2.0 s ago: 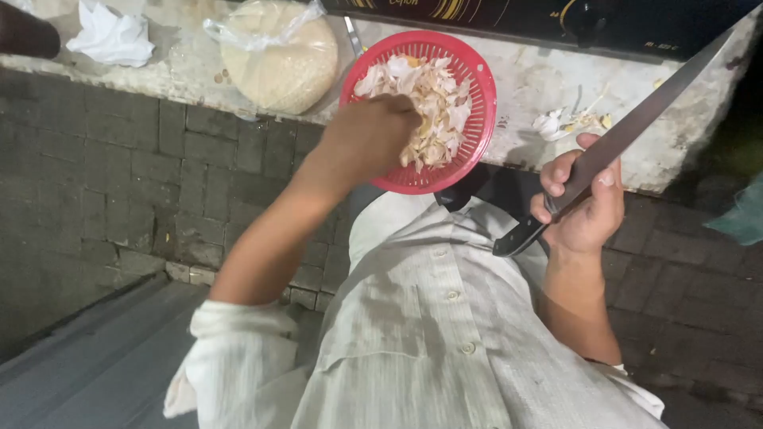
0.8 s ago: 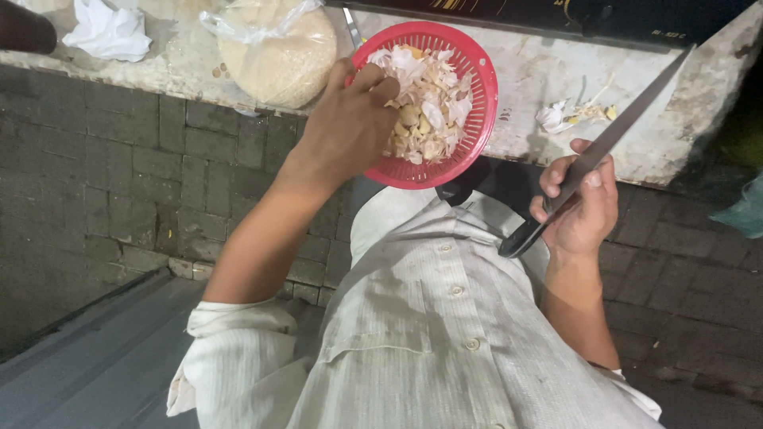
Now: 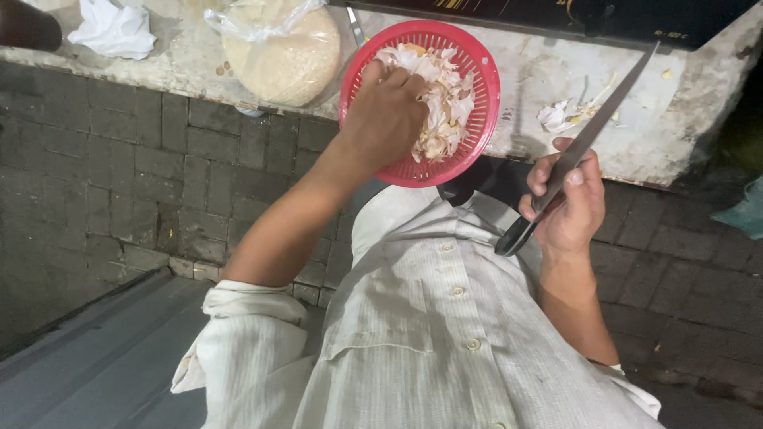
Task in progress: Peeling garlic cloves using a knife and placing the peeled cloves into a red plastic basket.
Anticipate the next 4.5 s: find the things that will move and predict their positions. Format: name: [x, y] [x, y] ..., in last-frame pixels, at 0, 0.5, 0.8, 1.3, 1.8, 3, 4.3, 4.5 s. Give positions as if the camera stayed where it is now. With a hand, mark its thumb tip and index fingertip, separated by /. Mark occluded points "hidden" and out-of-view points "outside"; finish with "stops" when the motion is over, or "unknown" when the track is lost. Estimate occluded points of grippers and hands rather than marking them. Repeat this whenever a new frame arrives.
large kitchen knife with black handle: [579, 149] [573, 152] [517, 151] [458, 134] [506, 142] [492, 146] [445, 140] [446, 140]
small pale garlic piece: hidden hidden [405, 106] [428, 103] hidden hidden hidden hidden
left hand: [417, 105]/[410, 123] [397, 116]/[403, 121] [402, 121]/[413, 94] [422, 110]/[416, 95] [405, 142]/[411, 146] [408, 138]/[415, 125] [430, 130]/[418, 118] [430, 130]/[417, 120]
right hand: [571, 170]/[558, 147] [567, 173]/[554, 148] [517, 175]/[504, 140] [467, 150]/[449, 108] [509, 162]/[488, 135] [496, 165]/[477, 140] [455, 164]/[441, 117] [458, 163]/[443, 119]

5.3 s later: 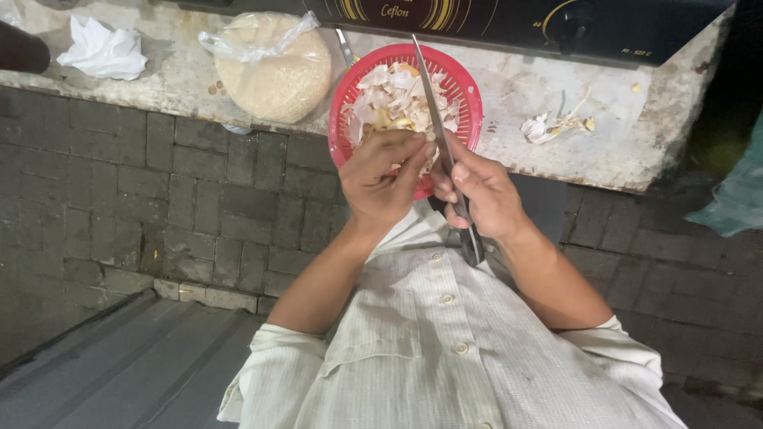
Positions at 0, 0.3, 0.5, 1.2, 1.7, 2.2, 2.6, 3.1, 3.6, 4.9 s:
large kitchen knife with black handle: [445, 148] [448, 149] [446, 143] [445, 149] [417, 158] [416, 160] [415, 155] [429, 156] [420, 164] [419, 173]
garlic clove: [430, 138] [427, 131] [423, 122] [398, 126] [405, 127] [406, 131] [404, 131] [403, 132] [403, 136] [398, 146]
left hand: [433, 146]/[426, 140] [421, 130]/[422, 123] [417, 130]/[421, 121] [386, 132]/[394, 114] [397, 135]/[405, 118] [392, 135]/[402, 115] [396, 136]/[400, 118] [394, 139]/[400, 119] [394, 139]/[400, 122] [398, 158]/[396, 135]
right hand: [457, 170]/[440, 131] [461, 159]/[437, 127] [458, 157]/[439, 119] [458, 156]/[434, 133] [424, 179]/[418, 133] [424, 181]/[418, 134] [424, 170]/[412, 127] [444, 167]/[420, 131] [434, 178]/[415, 137] [440, 183]/[414, 139]

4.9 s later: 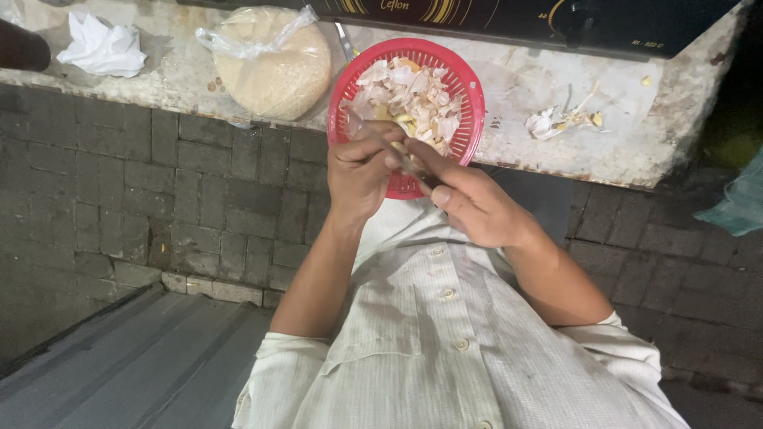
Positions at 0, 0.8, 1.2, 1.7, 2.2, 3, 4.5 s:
large kitchen knife with black handle: [417, 174] [428, 165] [432, 159] [419, 164] [421, 165] [423, 165] [429, 164]
left hand: [397, 158]/[395, 135] [390, 147]/[398, 127] [384, 145]/[396, 124] [398, 141]/[398, 127] [395, 141]/[391, 131] [398, 142]/[391, 124] [382, 135]/[379, 123]
right hand: [438, 185]/[412, 140] [445, 173]/[411, 141] [450, 168]/[422, 132] [429, 181]/[415, 133] [433, 174]/[404, 130] [439, 169]/[412, 134] [442, 162]/[403, 139]

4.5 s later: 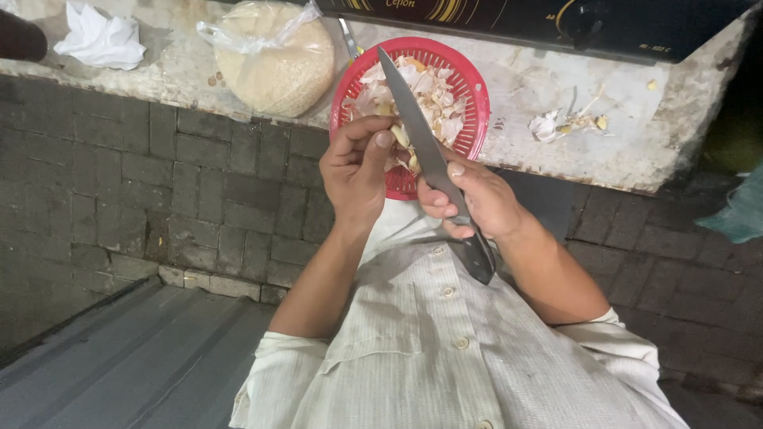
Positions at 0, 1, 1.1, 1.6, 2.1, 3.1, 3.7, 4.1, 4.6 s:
large kitchen knife with black handle: [433, 164] [450, 149] [449, 148] [479, 140] [473, 134] [506, 136] [494, 143] [496, 146] [474, 145]
left hand: [386, 134]/[384, 121] [386, 131]/[380, 124] [393, 139]/[395, 133] [425, 165]/[423, 151] [391, 141]/[401, 136] [390, 135]/[392, 127] [360, 124]/[353, 142] [399, 144]/[388, 154] [419, 140]/[423, 132]
right hand: [447, 163]/[407, 138] [463, 155]/[452, 135] [464, 157]/[453, 131] [489, 153]/[481, 131] [486, 153]/[483, 134] [515, 162]/[505, 130] [499, 168]/[490, 147] [499, 172]/[491, 150] [485, 169]/[465, 125]

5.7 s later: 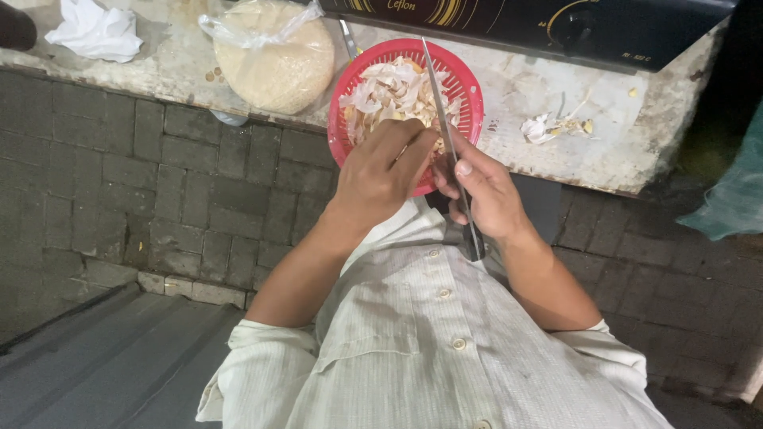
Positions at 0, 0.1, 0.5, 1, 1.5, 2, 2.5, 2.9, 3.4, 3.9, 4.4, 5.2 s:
large kitchen knife with black handle: [451, 148] [449, 148] [450, 147] [451, 141] [444, 144] [453, 139] [457, 143] [422, 157] [417, 154] [431, 158] [441, 150] [419, 155]
garlic clove: [434, 132] [436, 132] [435, 133] [430, 124] [423, 123] [383, 113] [375, 112] [398, 128] [402, 134] [401, 127] [397, 128] [408, 129]
left hand: [429, 140]/[434, 139] [430, 141]/[433, 142] [432, 141]/[435, 141] [424, 130]/[424, 124] [422, 128]/[416, 114] [364, 113]/[383, 109] [353, 111]/[368, 105] [388, 128]/[405, 119] [400, 135]/[401, 113] [398, 136]/[398, 110] [385, 133]/[390, 110] [407, 143]/[397, 123]
right hand: [459, 166]/[441, 127] [461, 168]/[446, 132] [462, 161]/[444, 125] [463, 150]/[443, 117] [455, 153]/[438, 115] [462, 149]/[446, 113] [468, 152]/[444, 123] [440, 175]/[424, 131] [427, 170]/[409, 131] [445, 161]/[420, 128] [456, 154]/[432, 118] [430, 170]/[424, 115]

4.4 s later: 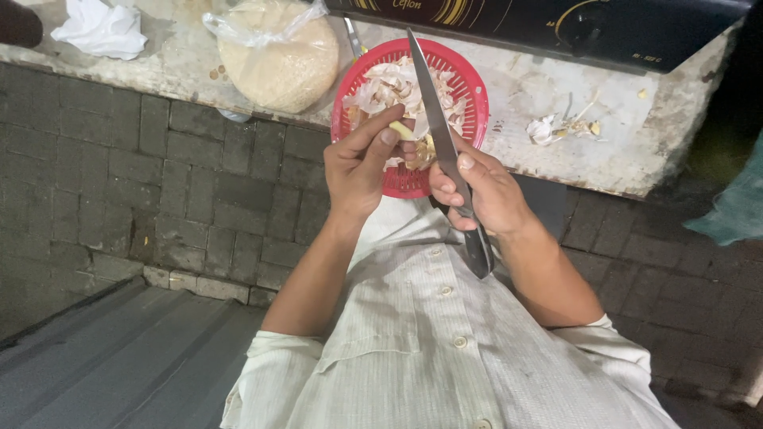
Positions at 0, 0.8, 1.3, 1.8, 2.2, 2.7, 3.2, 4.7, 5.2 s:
large kitchen knife with black handle: [445, 153] [422, 158] [432, 150] [422, 155] [434, 155] [425, 162] [425, 160] [440, 156] [461, 145]
left hand: [388, 134]/[394, 112] [410, 145]/[400, 124] [413, 150]/[402, 134] [406, 144]/[402, 131] [395, 133]/[401, 121] [397, 132]/[400, 117] [397, 134]/[397, 122] [386, 131]/[388, 112] [376, 119]/[374, 104]
right hand: [460, 157]/[437, 119] [433, 173]/[428, 117] [442, 168]/[427, 122] [434, 176]/[424, 126] [453, 169]/[428, 134] [435, 175]/[414, 133] [442, 175]/[419, 137] [454, 160]/[426, 125] [472, 149]/[444, 131]

